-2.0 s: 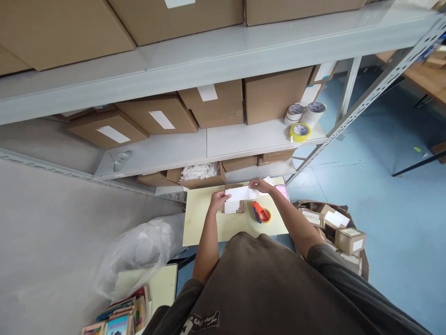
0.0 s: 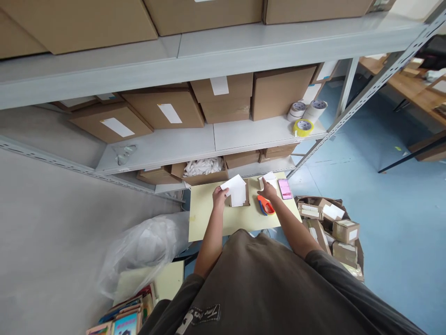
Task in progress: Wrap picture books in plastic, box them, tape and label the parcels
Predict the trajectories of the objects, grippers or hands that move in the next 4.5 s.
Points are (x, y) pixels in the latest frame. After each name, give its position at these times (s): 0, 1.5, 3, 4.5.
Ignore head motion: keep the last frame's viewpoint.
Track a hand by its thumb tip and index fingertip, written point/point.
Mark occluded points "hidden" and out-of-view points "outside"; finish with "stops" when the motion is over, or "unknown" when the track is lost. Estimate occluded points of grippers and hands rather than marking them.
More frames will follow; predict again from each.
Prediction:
white adhesive label: (233, 183) (232, 193) (253, 190) (192, 192)
left hand: (229, 187)/(225, 186) (235, 194)/(231, 189) (248, 188)/(248, 189) (195, 195)/(199, 197)
right hand: (256, 190)/(260, 180) (239, 194)/(240, 197) (259, 192)/(261, 195) (213, 184)/(217, 189)

